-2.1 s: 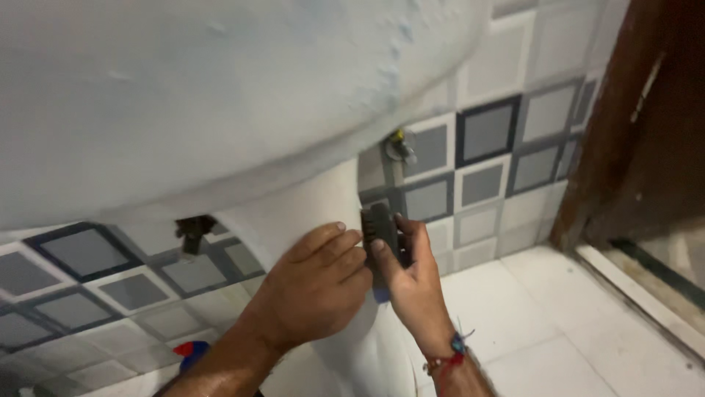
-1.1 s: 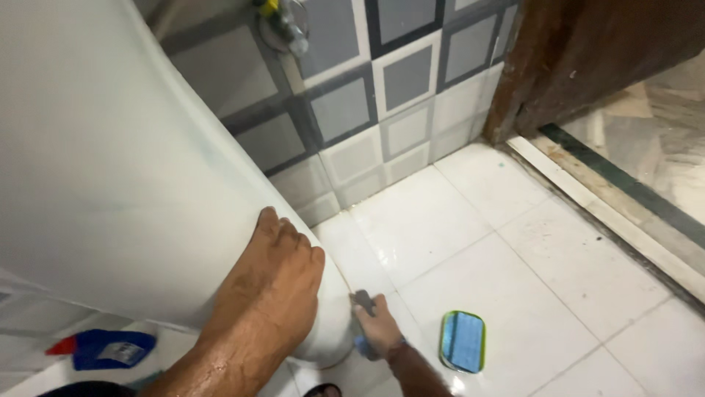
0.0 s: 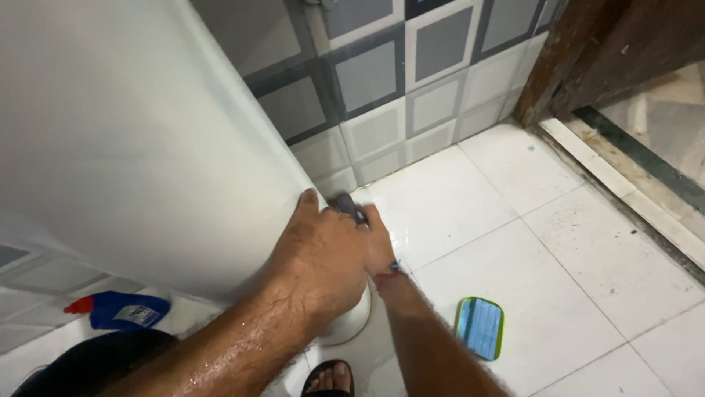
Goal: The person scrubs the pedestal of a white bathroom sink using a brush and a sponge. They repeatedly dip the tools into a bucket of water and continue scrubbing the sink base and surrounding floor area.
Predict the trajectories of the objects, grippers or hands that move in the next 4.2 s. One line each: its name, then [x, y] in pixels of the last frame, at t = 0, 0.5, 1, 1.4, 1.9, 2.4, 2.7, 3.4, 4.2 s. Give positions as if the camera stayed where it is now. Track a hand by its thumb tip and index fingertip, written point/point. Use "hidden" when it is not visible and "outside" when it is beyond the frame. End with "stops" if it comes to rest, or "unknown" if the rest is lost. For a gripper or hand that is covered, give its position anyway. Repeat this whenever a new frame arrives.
grey and blue scrub brush: [350, 211] [332, 172] [343, 216] [352, 253] [373, 284] [356, 254] [363, 264] [569, 297] [518, 336]
green soap dish with blue soap: [479, 328] [479, 328] [479, 328] [479, 328] [479, 328] [479, 328] [479, 328] [479, 328] [493, 331]
left hand: [341, 265]/[330, 260] [364, 254]/[363, 236] [298, 252]/[310, 228] [275, 248]/[287, 248] [283, 213]/[289, 226] [292, 225]/[295, 229] [294, 224]/[304, 233] [474, 343]/[459, 280] [504, 354]/[500, 350]
right hand: [358, 209]/[343, 210] [335, 219]/[336, 192] [312, 183]/[304, 164] [322, 214]/[334, 211] [367, 279]/[377, 269] [346, 247]/[354, 235] [359, 263]/[366, 249] [568, 294]/[583, 277] [519, 348]/[532, 311]

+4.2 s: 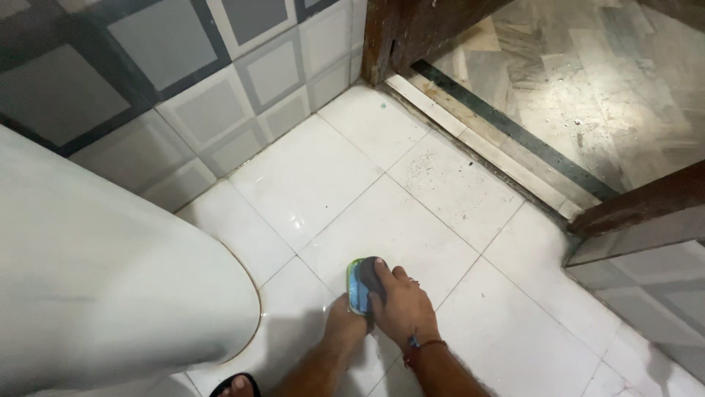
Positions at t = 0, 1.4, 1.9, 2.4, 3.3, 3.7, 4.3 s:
grey and blue scrub brush: [372, 286] [86, 201] outside outside [178, 285] outside [179, 272]
green soap dish with blue soap: [361, 287] hidden hidden hidden hidden [349, 294] [349, 294]
left hand: [372, 303]/[370, 300] outside outside unknown
right hand: [374, 296]/[381, 261] [72, 212]/[84, 169] outside outside [171, 289]/[190, 248] outside [161, 281]/[178, 242]

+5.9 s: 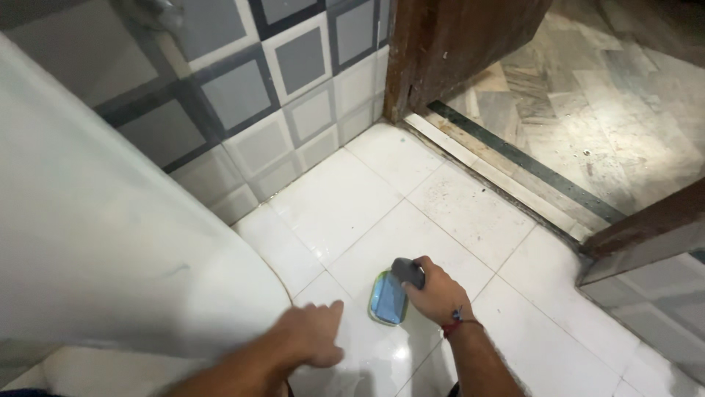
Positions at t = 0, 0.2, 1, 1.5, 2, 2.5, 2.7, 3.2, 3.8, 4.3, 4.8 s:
grey and blue scrub brush: [409, 276] [410, 281] [415, 282] [401, 311] [396, 289] [414, 281] [397, 248] [193, 222] [159, 199] [256, 264] [286, 284]
left hand: [338, 352]/[328, 318] [380, 330]/[361, 324] [381, 328]/[393, 318] [395, 330]/[399, 316] [391, 333]/[395, 317] [377, 299]/[383, 290] [346, 281]/[347, 255] [205, 290]/[190, 283] [192, 282]/[181, 278] [190, 277]/[180, 274] [229, 291]/[210, 283]
right hand: [405, 285]/[416, 264] [408, 292]/[417, 265] [416, 298]/[416, 275] [404, 326]/[403, 301] [398, 305]/[401, 274] [426, 267]/[406, 267] [417, 231]/[385, 237] [202, 215]/[195, 181] [165, 204]/[164, 171] [251, 257]/[260, 242] [279, 276]/[287, 262]

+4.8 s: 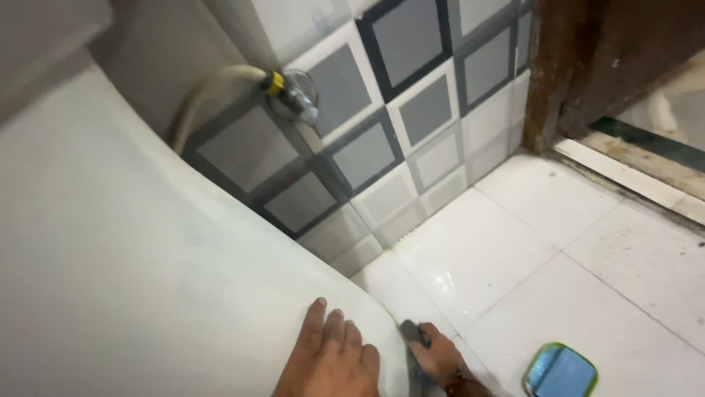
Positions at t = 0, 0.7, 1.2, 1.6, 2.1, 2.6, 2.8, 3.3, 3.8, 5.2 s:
grey and blue scrub brush: [416, 347] [385, 306] [407, 356] [372, 302] [400, 358] [349, 342] [329, 327] [273, 377] [240, 310] outside
left hand: [366, 370]/[347, 354] [363, 362]/[358, 344] [377, 359]/[372, 327] [342, 323]/[357, 260] [299, 325]/[316, 243] outside/[259, 347] outside unknown
right hand: [409, 338]/[417, 321] [378, 309]/[381, 297] [392, 342]/[399, 328] [340, 314]/[342, 272] [394, 353]/[402, 339] [316, 312]/[324, 272] [287, 314]/[301, 261] [243, 371]/[289, 319] [255, 329]/[346, 230] outside

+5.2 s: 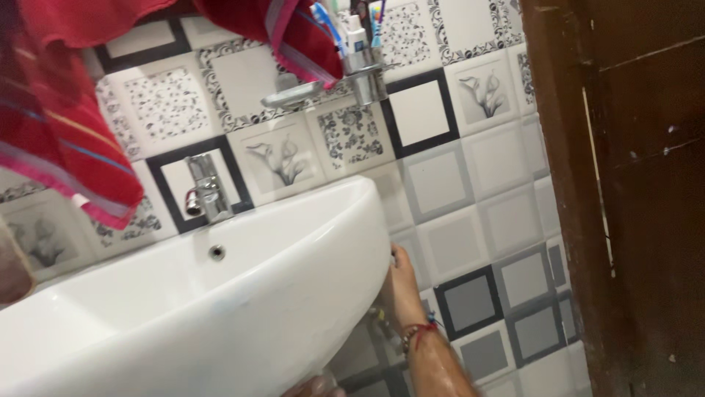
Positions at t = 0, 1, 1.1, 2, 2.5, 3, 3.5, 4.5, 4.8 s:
grey and blue scrub brush: [391, 265] [398, 278] [397, 300] [404, 246] [390, 206] [408, 216] [364, 321] [267, 305] [219, 356]
left hand: [358, 396]/[355, 384] outside/[368, 382] outside/[375, 374] [316, 283]/[303, 213] [361, 287]/[351, 225] [325, 295]/[347, 186] [300, 273]/[282, 167] [145, 326]/[168, 299] [124, 378]/[130, 343]
right hand: [376, 254]/[380, 244] [392, 257]/[396, 256] [398, 279]/[401, 270] [400, 235]/[409, 221] [386, 194]/[388, 188] [409, 218]/[416, 192] [356, 326]/[389, 273] [254, 313]/[297, 258] [205, 358]/[256, 293]

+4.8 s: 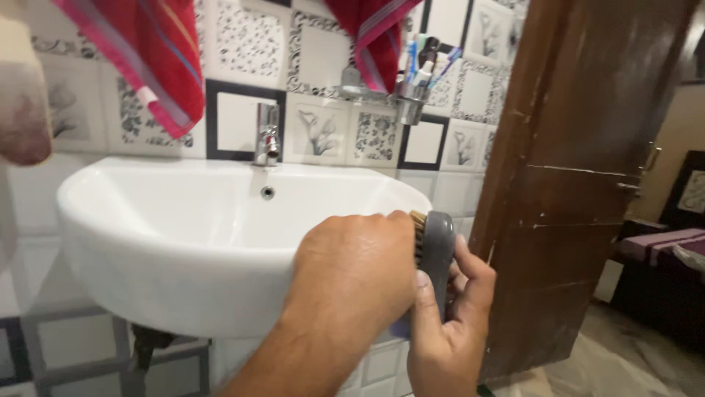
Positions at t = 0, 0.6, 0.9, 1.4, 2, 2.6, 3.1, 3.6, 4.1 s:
grey and blue scrub brush: [430, 270] [451, 236] [439, 273] [445, 271] [447, 263] [442, 289] [447, 269] [459, 226] [420, 196]
left hand: [405, 269]/[388, 251] [402, 266]/[391, 255] [408, 275]/[392, 258] [403, 274]/[390, 257] [403, 279]/[389, 257] [400, 271]/[389, 256] [410, 261]/[399, 253] [422, 264]/[413, 258] [420, 275]/[421, 254]
right hand: [430, 269]/[461, 238] [444, 241]/[470, 221] [427, 283]/[463, 251] [433, 280]/[466, 253] [447, 262]/[467, 250] [441, 278]/[462, 259] [451, 265]/[472, 236] [458, 225]/[467, 203] [422, 216]/[418, 201]

